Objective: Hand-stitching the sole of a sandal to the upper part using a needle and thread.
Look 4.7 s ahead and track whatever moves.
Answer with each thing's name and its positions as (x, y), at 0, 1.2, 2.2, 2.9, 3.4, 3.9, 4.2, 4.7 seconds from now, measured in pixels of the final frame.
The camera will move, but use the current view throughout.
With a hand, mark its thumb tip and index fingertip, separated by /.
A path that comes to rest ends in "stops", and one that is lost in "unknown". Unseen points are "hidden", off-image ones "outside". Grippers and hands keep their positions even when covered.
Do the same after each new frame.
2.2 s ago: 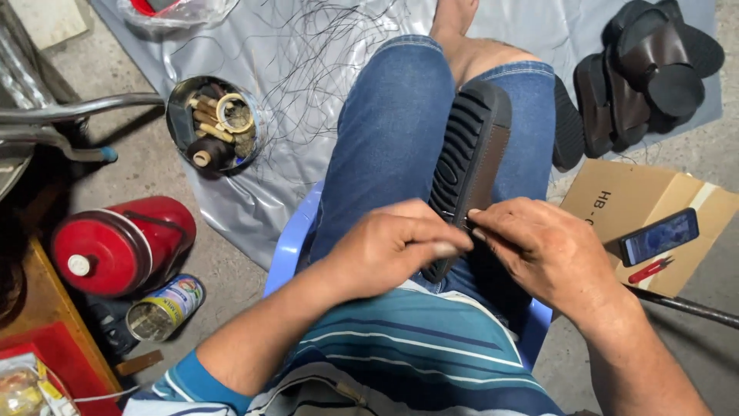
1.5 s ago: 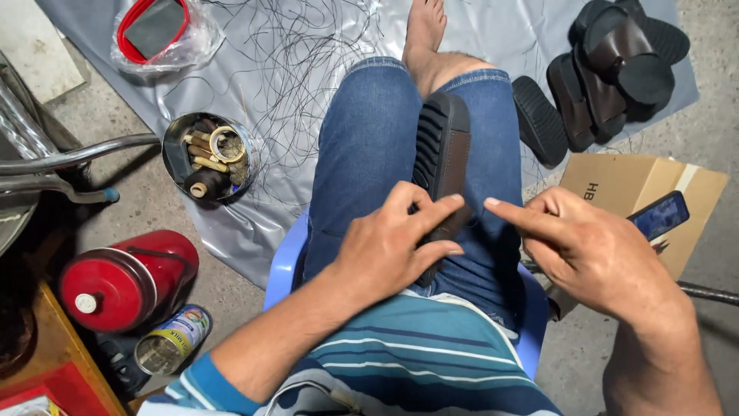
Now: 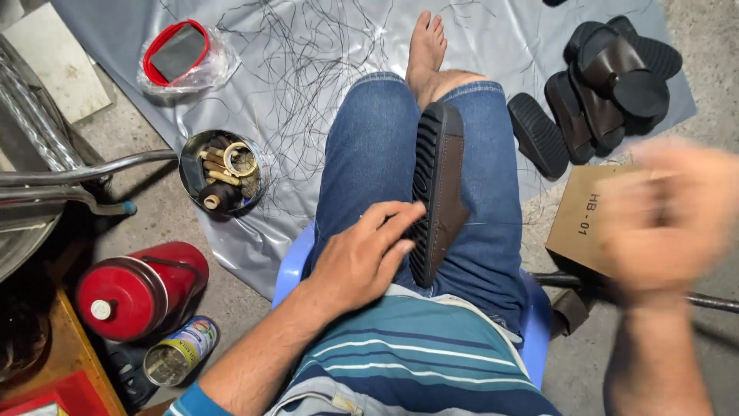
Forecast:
brown sandal with black sole: (438, 191) (440, 192) (438, 183) (435, 188) (441, 177) (445, 168) (446, 181) (446, 189)
stitching awl with wooden handle: hidden (466, 218) hidden (444, 215) (444, 210) (500, 202) (493, 228) (493, 222)
black stitching thread: hidden (372, 221) (337, 230) (400, 228) (433, 210) (484, 215) (459, 211) (485, 227)
left hand: (407, 246)/(420, 215) (295, 178)/(288, 177) (430, 242)/(434, 220) (379, 241)/(384, 237) (419, 226)/(432, 204) (464, 238)/(467, 195) (444, 214)/(451, 205) (428, 250)/(436, 244)

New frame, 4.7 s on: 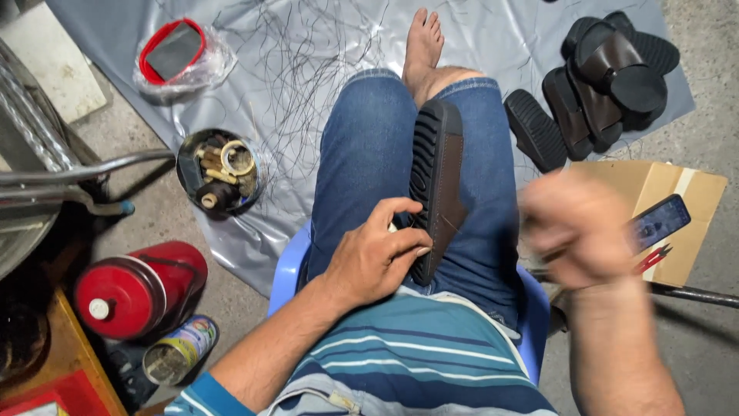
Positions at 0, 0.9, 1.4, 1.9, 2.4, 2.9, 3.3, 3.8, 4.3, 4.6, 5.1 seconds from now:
brown sandal with black sole: (438, 187) (438, 187) (438, 187) (434, 185) (433, 185) (418, 189) (418, 186) (425, 184) (433, 170) (436, 175) (437, 180)
stitching awl with wooden handle: (486, 220) (486, 210) (463, 203) (445, 207) (439, 212) (434, 218) (432, 211) (435, 210) (501, 189) (495, 218) (500, 224)
black stitching thread: (479, 225) (443, 203) (382, 220) (429, 210) (377, 223) (328, 236) (398, 225) (417, 213) (472, 208) (465, 215) (465, 219)
left hand: (422, 249)/(430, 243) (427, 267)/(432, 213) (315, 194)/(319, 214) (431, 239)/(425, 206) (429, 237)/(430, 214) (422, 247)/(419, 227) (374, 240)/(379, 235) (400, 220)/(416, 195) (440, 234)/(445, 190) (443, 218)/(448, 213) (447, 219)/(452, 210)
right hand: (553, 205)/(547, 203) (459, 210)/(454, 202) (489, 227)/(464, 195) (481, 218)/(446, 200) (474, 227)/(445, 202) (460, 222)/(439, 212) (446, 226)/(440, 209) (451, 229)/(439, 205) (549, 219)/(504, 186) (508, 235)/(488, 189) (494, 238)/(491, 175)

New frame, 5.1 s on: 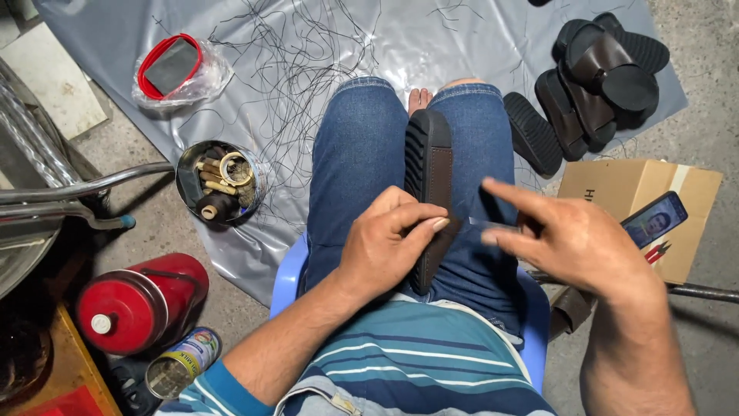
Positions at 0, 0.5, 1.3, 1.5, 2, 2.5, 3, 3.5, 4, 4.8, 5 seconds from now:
brown sandal with black sole: (430, 185) (429, 192) (427, 207) (432, 200) (432, 200) (433, 205) (429, 208) (429, 196) (429, 193) (427, 196) (429, 180)
stitching awl with wooden handle: (494, 226) (456, 221) (470, 216) (473, 215) (482, 212) (495, 216) (443, 218) (442, 210) (437, 210) (435, 209) (450, 203)
black stitching thread: (460, 222) (442, 222) (455, 241) (451, 235) (440, 218) (444, 210) hidden hidden hidden (410, 212) (427, 206)
left hand: (442, 223)/(446, 213) (423, 245)/(427, 237) (403, 253)/(414, 231) (391, 245)/(399, 218) (406, 331)/(430, 312) (399, 240)/(418, 208) (391, 230)/(391, 199) (425, 240)/(421, 215) (423, 242)/(421, 220) (400, 216)/(411, 202) (408, 223)/(431, 191)
right hand: (488, 240)/(484, 178) (456, 233)/(454, 227) (677, 208)/(669, 180) (483, 251)/(491, 217) (448, 202)/(444, 197) (459, 211)/(457, 208) (479, 234)/(443, 214) (475, 225)/(442, 207) (454, 217)/(443, 210) (456, 226)/(437, 205) (456, 226)/(440, 204)

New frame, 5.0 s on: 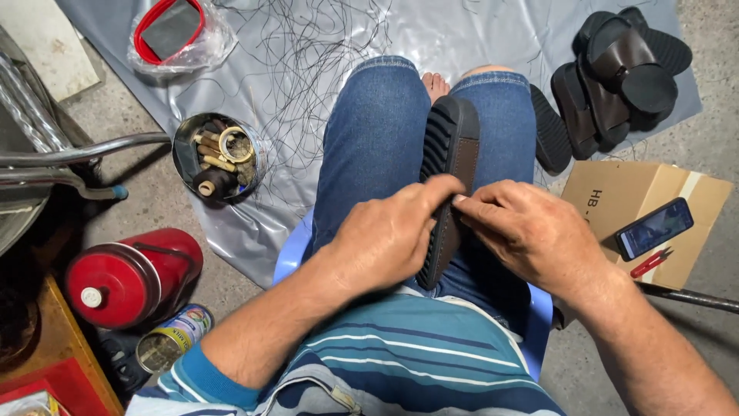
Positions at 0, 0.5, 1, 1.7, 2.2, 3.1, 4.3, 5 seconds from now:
brown sandal with black sole: (448, 173) (451, 167) (452, 193) (452, 193) (452, 193) (452, 193) (448, 188) (446, 185)
stitching awl with wooden handle: (469, 198) (509, 184) (483, 216) outside (500, 206) (491, 203) hidden hidden
black stitching thread: (446, 201) (489, 190) (460, 217) (499, 217) (470, 200) (410, 201) hidden hidden
left hand: (425, 218)/(450, 185) (466, 227)/(471, 189) (432, 220)/(438, 212) (428, 239)/(438, 204) (434, 285)/(446, 288) (255, 151)/(266, 166) (443, 234)/(445, 208) (442, 237)/(444, 210)
right hand: (474, 224)/(458, 200) (551, 224)/(510, 183) (487, 227)/(499, 232) (705, 174)/(715, 148) (474, 190)/(469, 187) (523, 225)/(490, 197) (484, 221)/(462, 195) (468, 217)/(457, 203)

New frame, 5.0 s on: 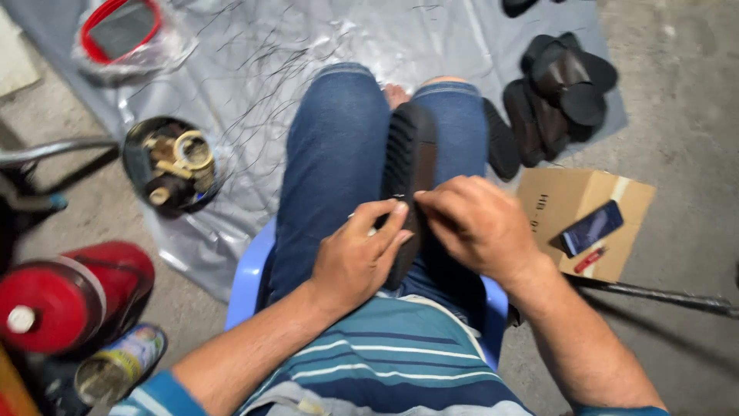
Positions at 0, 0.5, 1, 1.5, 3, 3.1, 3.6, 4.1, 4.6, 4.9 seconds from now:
brown sandal with black sole: (409, 185) (420, 189) (411, 182) (419, 189) (425, 189) (418, 191) (426, 195) (414, 201) stops
black stitching thread: hidden hidden (404, 199) (439, 195) (429, 206) (420, 213) (728, 166) (567, 182) (430, 195) (428, 202)
left hand: (405, 234)/(407, 208) (368, 240)/(378, 244) (398, 209)/(397, 191) (412, 211)/(428, 175) (409, 217)/(419, 209) (404, 228)/(415, 221) (406, 241)/(416, 233) (388, 218)/(399, 189) (388, 240)/(403, 200) (381, 219)/(400, 200)
right hand: (429, 215)/(419, 201) (441, 211)/(427, 197) (434, 211)/(422, 190) (502, 218)/(470, 178) (449, 205)/(451, 216) (435, 218)/(441, 213) (648, 153)/(641, 148) (445, 207)/(441, 200) (439, 192)/(433, 190) (441, 204)/(436, 199)

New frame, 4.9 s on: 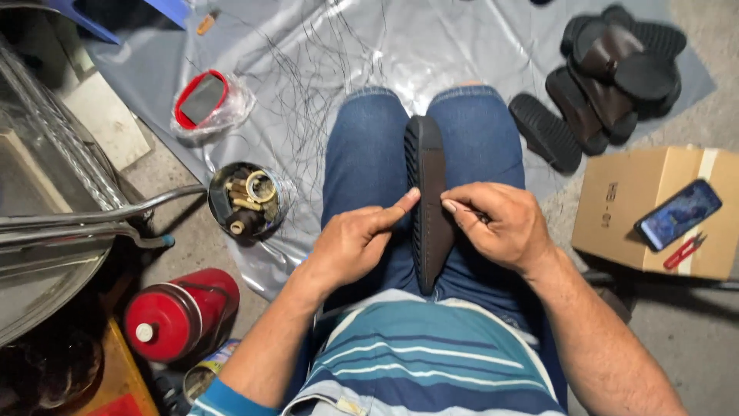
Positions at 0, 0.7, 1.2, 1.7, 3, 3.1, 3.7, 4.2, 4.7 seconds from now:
stitching awl with wooden handle: (478, 214) (470, 229) (518, 184) hidden (452, 213) (451, 214) (722, 218) (469, 219) (435, 200)
black stitching thread: (436, 201) (430, 217) hidden hidden (480, 195) (478, 196) (475, 206) (442, 215) hidden
left hand: (394, 223)/(410, 203) (408, 243)/(375, 175) (433, 246)/(409, 177) (432, 243)/(411, 179) (435, 245)/(414, 181) (435, 246)/(414, 182) (414, 236)/(411, 198) (387, 261)/(391, 237) (420, 235)/(412, 200)
right hand: (449, 201)/(442, 197) (445, 222)/(437, 214) (478, 181)/(479, 161) (432, 210)/(448, 156) (458, 227)/(450, 210) (458, 228)/(449, 213) outside (465, 230)/(462, 201) (468, 220)/(437, 196)

